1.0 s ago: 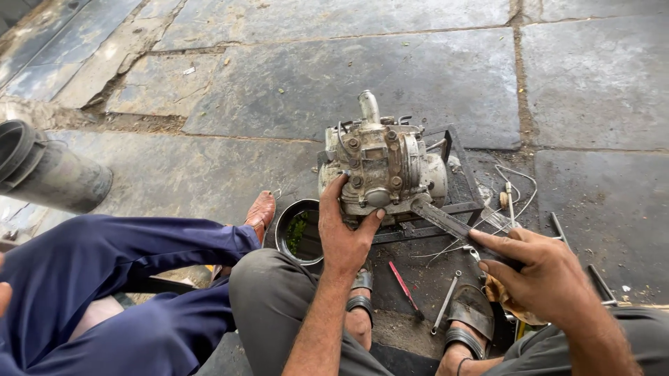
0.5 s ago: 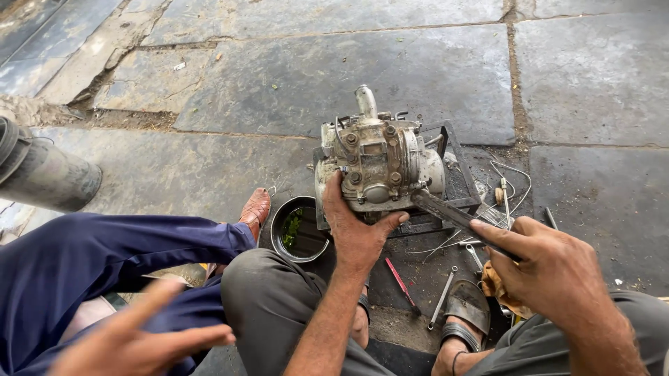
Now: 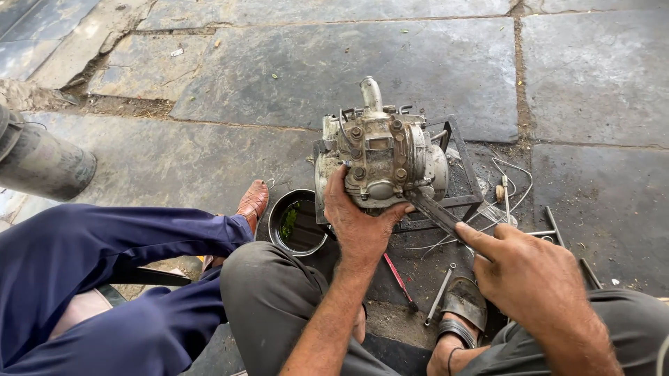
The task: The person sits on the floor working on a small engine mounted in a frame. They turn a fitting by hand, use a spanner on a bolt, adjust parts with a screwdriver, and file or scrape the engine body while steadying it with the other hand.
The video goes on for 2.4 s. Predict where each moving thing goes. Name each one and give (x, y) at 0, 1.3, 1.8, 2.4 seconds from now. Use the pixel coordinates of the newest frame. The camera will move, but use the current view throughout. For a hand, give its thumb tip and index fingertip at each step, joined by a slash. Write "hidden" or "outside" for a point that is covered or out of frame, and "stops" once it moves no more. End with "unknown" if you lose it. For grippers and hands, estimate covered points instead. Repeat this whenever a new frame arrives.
flat dark metal file: (450, 222) (502, 193) (454, 181) (454, 170)
left hand: (412, 209)/(342, 170) (409, 208)/(343, 168) (404, 207)/(342, 172) (395, 204)/(342, 172)
right hand: (480, 260)/(461, 226) (520, 232)/(516, 202) (476, 224)/(468, 187) (481, 218)/(470, 179)

